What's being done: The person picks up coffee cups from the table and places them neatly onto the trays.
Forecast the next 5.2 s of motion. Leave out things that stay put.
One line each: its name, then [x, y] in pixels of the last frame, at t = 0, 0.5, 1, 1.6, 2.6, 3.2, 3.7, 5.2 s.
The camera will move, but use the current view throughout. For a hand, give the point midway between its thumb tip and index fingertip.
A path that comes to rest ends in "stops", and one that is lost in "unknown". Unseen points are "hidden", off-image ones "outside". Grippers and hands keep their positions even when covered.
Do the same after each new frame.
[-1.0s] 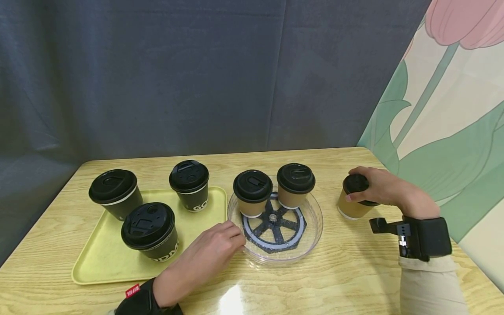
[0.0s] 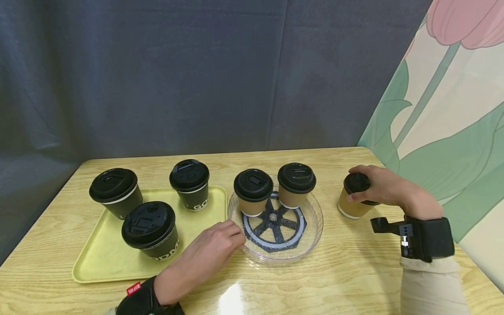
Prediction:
brown paper coffee cup with black lid: [357, 196] [356, 193] [352, 190] [342, 192] [306, 207] [287, 221] [279, 226] [278, 226]
right hand: [353, 185] [352, 182] [350, 179] [339, 183] [300, 202] [281, 217] [273, 222] [273, 222]

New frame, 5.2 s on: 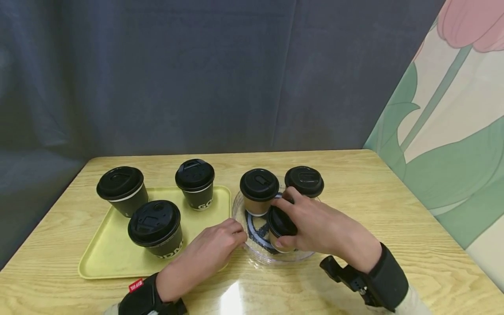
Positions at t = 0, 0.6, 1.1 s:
left hand: [247, 243] [248, 243] [248, 233]

